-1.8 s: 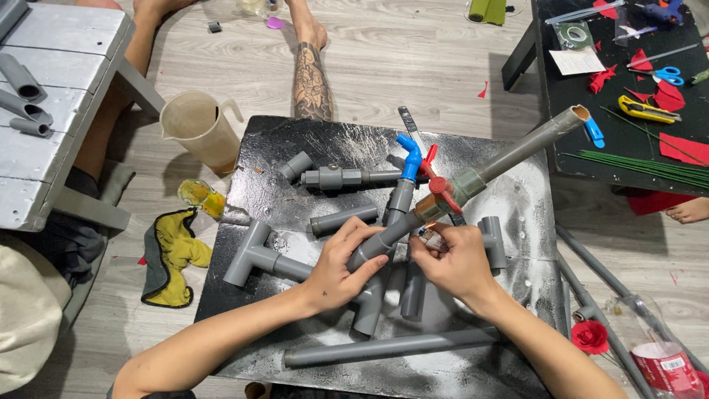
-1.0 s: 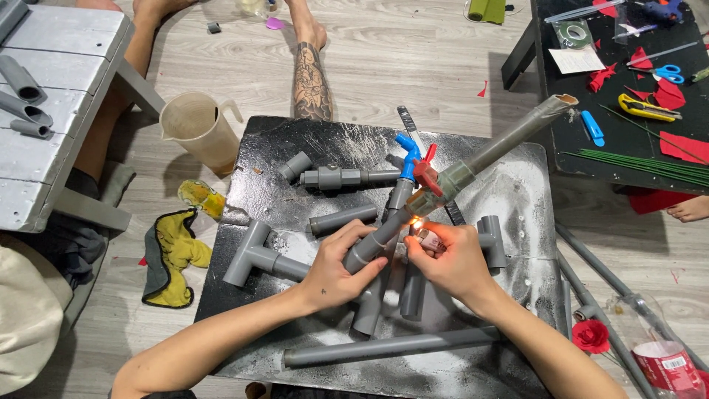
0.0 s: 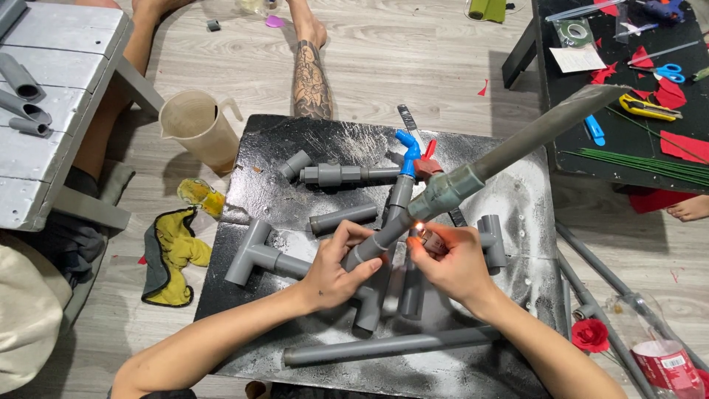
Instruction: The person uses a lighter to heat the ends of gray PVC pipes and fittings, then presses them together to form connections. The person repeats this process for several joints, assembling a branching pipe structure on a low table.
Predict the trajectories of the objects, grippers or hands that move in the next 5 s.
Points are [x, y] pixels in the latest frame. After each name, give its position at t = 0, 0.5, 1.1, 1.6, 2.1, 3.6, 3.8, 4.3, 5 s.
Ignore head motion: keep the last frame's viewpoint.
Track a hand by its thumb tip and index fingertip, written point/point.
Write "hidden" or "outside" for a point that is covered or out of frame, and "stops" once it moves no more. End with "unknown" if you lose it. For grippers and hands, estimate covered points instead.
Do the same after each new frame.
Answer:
small white lighter: [432, 241] [432, 241] [429, 243] [427, 245] [428, 245] [480, 190] stops
weathered red-handled valve with slant-cut pipe: [504, 157] [496, 146] [491, 148] [500, 151] [490, 143] [472, 242] [473, 247] [483, 236] [482, 257]
short gray PVC pipe with coupling: [374, 243] [377, 242] [372, 245] [373, 246] [373, 246] [353, 251] [358, 253] [362, 247] [368, 261]
left hand: [377, 258]/[372, 237] [367, 251]/[380, 240] [382, 260]/[378, 237] [379, 262]/[374, 241] [380, 262]/[379, 243] [351, 263]/[348, 249] [352, 265]/[354, 250] [361, 262]/[359, 244] [364, 270]/[355, 259]
right hand: [410, 240]/[430, 260] [412, 238]/[436, 263] [408, 241]/[437, 264] [405, 240]/[431, 262] [405, 242]/[434, 260] [440, 252]/[428, 227] [443, 260]/[428, 231] [441, 241]/[427, 221] [454, 257]/[451, 256]

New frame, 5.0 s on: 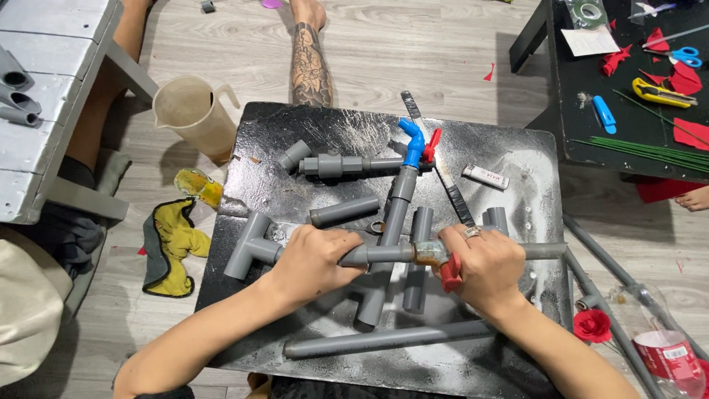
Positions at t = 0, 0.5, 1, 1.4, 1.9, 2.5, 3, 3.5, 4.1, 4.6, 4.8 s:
weathered red-handled valve with slant-cut pipe: [487, 252] [482, 253] [488, 245] [495, 239] [497, 240] [495, 239] [497, 237] [489, 240] [487, 230] [495, 228] [494, 227]
short gray PVC pipe with coupling: [368, 255] [365, 259] [373, 254] [374, 239] [375, 237] [378, 242] [374, 249] [377, 250] [362, 221] [372, 210] [376, 211]
left hand: [364, 264]/[355, 253] [358, 269]/[351, 259] [375, 266]/[368, 235] [371, 246]/[362, 207] [369, 237]/[370, 227] [378, 252]/[382, 228] [379, 264]/[383, 238] [379, 262]/[382, 242] [349, 226]/[316, 171] [322, 202]/[325, 195] [324, 203]/[326, 194]
right hand: [458, 251]/[454, 250] [453, 255]/[451, 258] [446, 239]/[447, 237] [457, 237]/[459, 233] [464, 239]/[462, 236] [473, 234]/[464, 238] [452, 227]/[469, 232] [457, 229]/[458, 238] [447, 218]/[464, 214] [464, 216]/[467, 207] [458, 216]/[465, 209]

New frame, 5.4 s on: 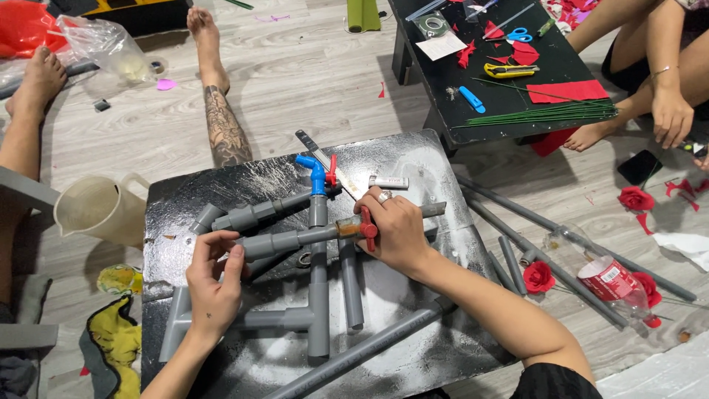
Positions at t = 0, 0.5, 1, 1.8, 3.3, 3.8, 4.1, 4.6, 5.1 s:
weathered red-handled valve with slant-cut pipe: [390, 219] [389, 221] [387, 215] [359, 231] [365, 228] [365, 235] [362, 237] [380, 210] [384, 188]
short gray PVC pipe with coupling: [286, 241] [285, 241] [278, 239] [257, 270] [274, 262] [273, 270] [267, 269] [241, 266] [233, 253]
left hand: [237, 248]/[236, 238] [233, 247]/[238, 239] [225, 247]/[233, 239] [255, 272]/[256, 257] [275, 272]/[264, 253] [279, 282]/[257, 271] [276, 280]/[253, 271] [247, 273]/[231, 271] [236, 259]/[237, 268]
right hand: [353, 222]/[361, 216] [355, 237]/[360, 218] [361, 215]/[369, 208] [345, 240]/[345, 221] [347, 241]/[346, 220] [350, 249]/[346, 230] [346, 249]/[343, 231] [363, 221]/[376, 198] [370, 192]/[383, 174]

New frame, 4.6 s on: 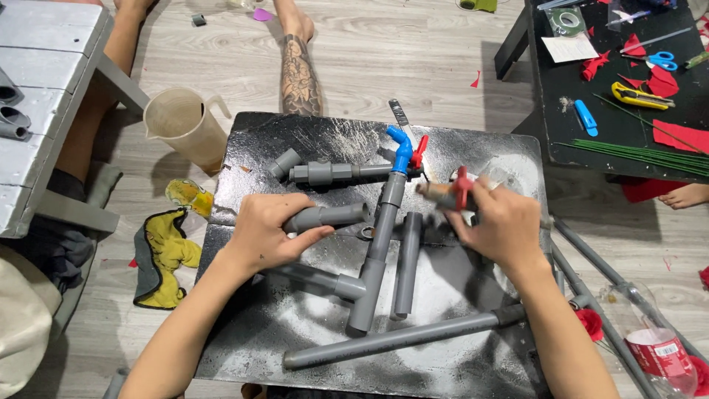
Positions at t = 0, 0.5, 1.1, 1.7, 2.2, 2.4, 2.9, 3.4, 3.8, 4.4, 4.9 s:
small white lighter: hidden hidden [469, 179] [496, 154] [423, 210] [416, 219] [428, 231] [435, 230] [428, 235] stops
weathered red-handled valve with slant-cut pipe: [479, 205] [484, 183] [478, 205] stops
short gray PVC pipe with coupling: [326, 217] [323, 202] [326, 203] [335, 205] [350, 211] [351, 211] [359, 216] [369, 221] [370, 224] [371, 230] [371, 231]
left hand: [332, 226]/[314, 219] [326, 209]/[320, 217] [329, 205]/[319, 218] [334, 225]/[332, 210] [344, 234]/[350, 204] [345, 229]/[355, 197] [348, 237]/[358, 200] [351, 245]/[354, 216] [353, 247]/[357, 217] [356, 255]/[349, 227] [360, 249]/[354, 226]
right hand: [449, 211]/[471, 191] [461, 182]/[481, 168] [494, 190]/[486, 174] [502, 167]/[500, 163] [425, 222]/[403, 218] [416, 227]/[411, 228] [408, 231]/[428, 246] [417, 229]/[442, 250] [408, 233]/[433, 251] [408, 237]/[425, 251] [408, 239]/[421, 252]

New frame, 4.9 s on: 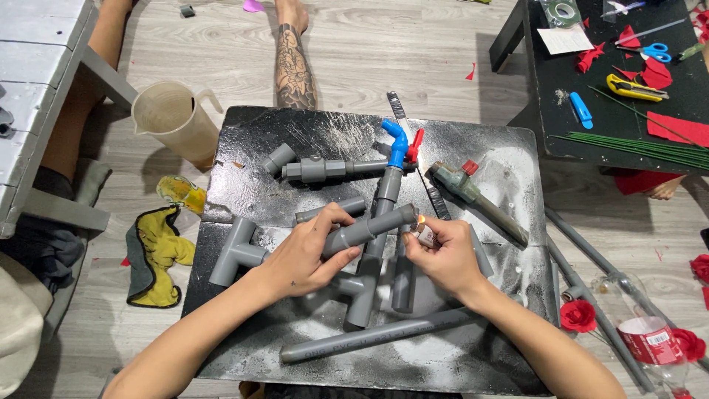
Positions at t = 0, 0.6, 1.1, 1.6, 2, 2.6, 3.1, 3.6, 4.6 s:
small white lighter: [425, 235] [423, 234] [421, 235] [421, 237] [422, 237] [420, 236] [420, 237] [419, 237] [444, 268]
short gray PVC pipe with coupling: [368, 229] [368, 226] [368, 229] [370, 230] [370, 230] [368, 230] [369, 230] [368, 231] [349, 218]
left hand: [356, 247]/[350, 224] [349, 240]/[358, 225] [359, 252]/[349, 228] [357, 247]/[354, 229] [351, 240]/[359, 231] [358, 252]/[349, 229] [355, 245]/[355, 231] [354, 246]/[356, 233] [346, 236]/[342, 224]
right hand: [405, 236]/[418, 250] [406, 234]/[422, 251] [401, 233]/[421, 252] [400, 236]/[417, 253] [402, 238]/[410, 248] [403, 236]/[420, 251] [403, 237]/[414, 252] [400, 238]/[420, 256] [459, 206]/[477, 190]

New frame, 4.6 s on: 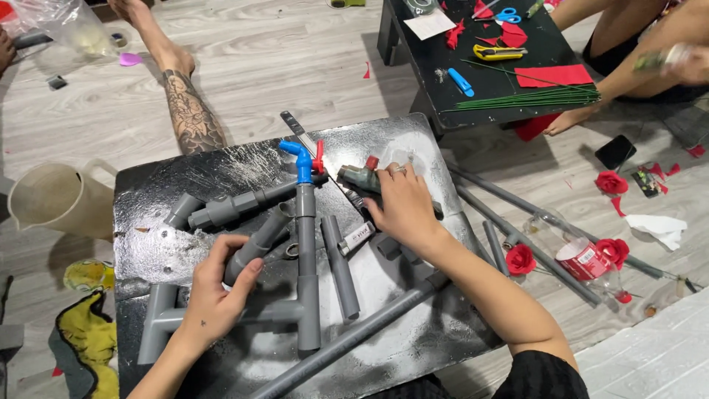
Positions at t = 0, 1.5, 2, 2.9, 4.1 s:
weathered red-handled valve with slant-cut pipe: [388, 190] [346, 227] [361, 233] [371, 225] [389, 226]
short gray PVC pipe with coupling: [257, 244] [252, 269] [259, 275] [267, 271] [293, 274]
left hand: [258, 263]/[253, 252] [251, 279]/[241, 268] [262, 284]/[244, 273] [274, 281]/[263, 264] [285, 282]/[283, 258]
right hand: [369, 198]/[380, 178] [335, 237]/[326, 221] [348, 245]/[333, 224] [339, 230]/[346, 219] [330, 241]/[367, 236]

